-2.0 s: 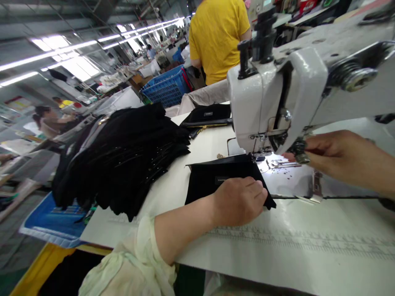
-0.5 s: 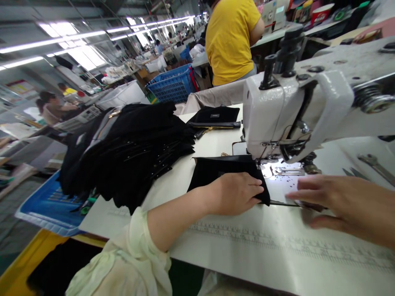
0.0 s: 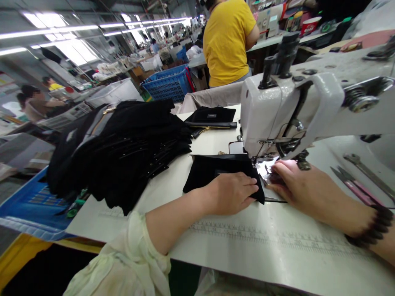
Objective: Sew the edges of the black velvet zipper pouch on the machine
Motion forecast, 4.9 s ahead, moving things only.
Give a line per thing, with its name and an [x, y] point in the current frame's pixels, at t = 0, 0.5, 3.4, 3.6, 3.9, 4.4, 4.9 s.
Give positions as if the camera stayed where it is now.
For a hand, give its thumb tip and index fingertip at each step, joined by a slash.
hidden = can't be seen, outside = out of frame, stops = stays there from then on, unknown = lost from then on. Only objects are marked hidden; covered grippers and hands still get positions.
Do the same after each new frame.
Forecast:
black velvet zipper pouch: [222, 176] [223, 176] [224, 177] [224, 175] [223, 170] [222, 163] [221, 156]
left hand: [256, 198]/[258, 188] [256, 193]/[258, 187] [260, 209]/[262, 201] [258, 206]/[261, 198] [256, 201]/[259, 194] [252, 192]/[256, 186] [249, 181]/[251, 177]
right hand: [273, 178]/[275, 175] [267, 195]/[266, 190] unknown

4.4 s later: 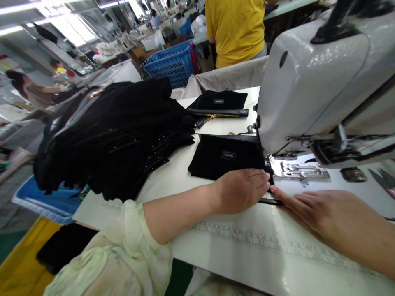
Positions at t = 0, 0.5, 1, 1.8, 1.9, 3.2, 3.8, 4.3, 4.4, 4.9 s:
black velvet zipper pouch: [229, 158] [228, 150] [228, 147] [227, 143] [226, 143] [247, 218] [254, 219] [254, 216] [253, 215] [256, 226]
left hand: [262, 193]/[266, 185] [260, 179]/[261, 175] [257, 176]/[261, 174] [258, 167]/[259, 165] [257, 167]/[259, 165] [265, 199]/[264, 180] [274, 203]/[269, 185] [288, 248]/[271, 196] outside/[280, 223] [281, 293]/[297, 275]
right hand: [300, 198]/[271, 188] [281, 195]/[269, 177] [281, 196]/[271, 178] [282, 195]/[269, 179] [282, 194]/[270, 178] [284, 200]/[278, 195] [286, 201]/[272, 190] [305, 218]/[291, 211] [323, 258]/[300, 242] outside

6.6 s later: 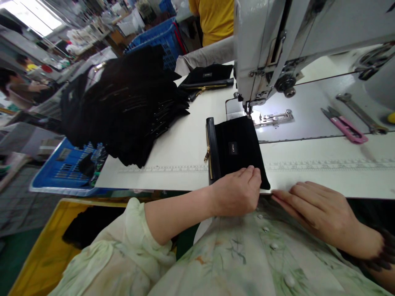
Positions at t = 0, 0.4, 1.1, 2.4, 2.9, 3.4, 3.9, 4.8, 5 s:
black velvet zipper pouch: [237, 153] [235, 151] [233, 143] [231, 129] [229, 121] [228, 113] [227, 110] [226, 104] [225, 103]
left hand: [259, 190]/[258, 176] [259, 185]/[256, 178] [254, 155]/[252, 145] [251, 145]/[250, 136] [248, 140]/[247, 138] [244, 133]/[245, 130] [244, 133]/[243, 133] [242, 126]/[243, 127] [242, 124]/[243, 125]
right hand: [279, 195]/[277, 194] [278, 189]/[265, 187] [279, 181]/[259, 179] [267, 160]/[260, 166] [265, 145]/[254, 150] [259, 133]/[256, 139] [264, 133]/[253, 131] stops

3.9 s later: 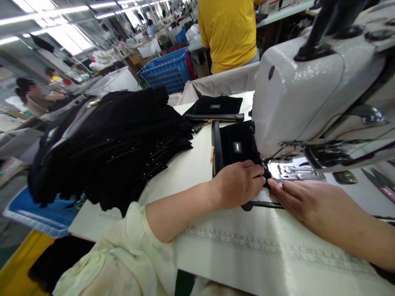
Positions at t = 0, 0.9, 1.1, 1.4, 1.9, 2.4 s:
black velvet zipper pouch: [238, 152] [236, 145] [236, 143] [235, 142] stops
left hand: [260, 185]/[257, 183] [256, 175]/[257, 174] [256, 172]/[256, 171] [255, 170]/[255, 169] [255, 170]/[255, 169] [250, 160]/[248, 154]
right hand: [288, 194]/[271, 185] [283, 193]/[269, 183] [284, 193]/[268, 183] [283, 193]/[269, 182] [282, 193]/[269, 182] [279, 193]/[268, 181]

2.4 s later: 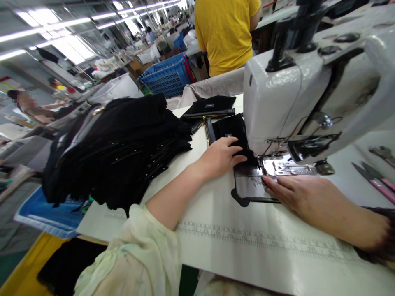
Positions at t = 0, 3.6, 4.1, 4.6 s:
black velvet zipper pouch: [230, 141] [235, 200] stops
left hand: [246, 158]/[245, 153] [262, 209]/[260, 177] [261, 208]/[260, 177] [265, 204]/[260, 173]

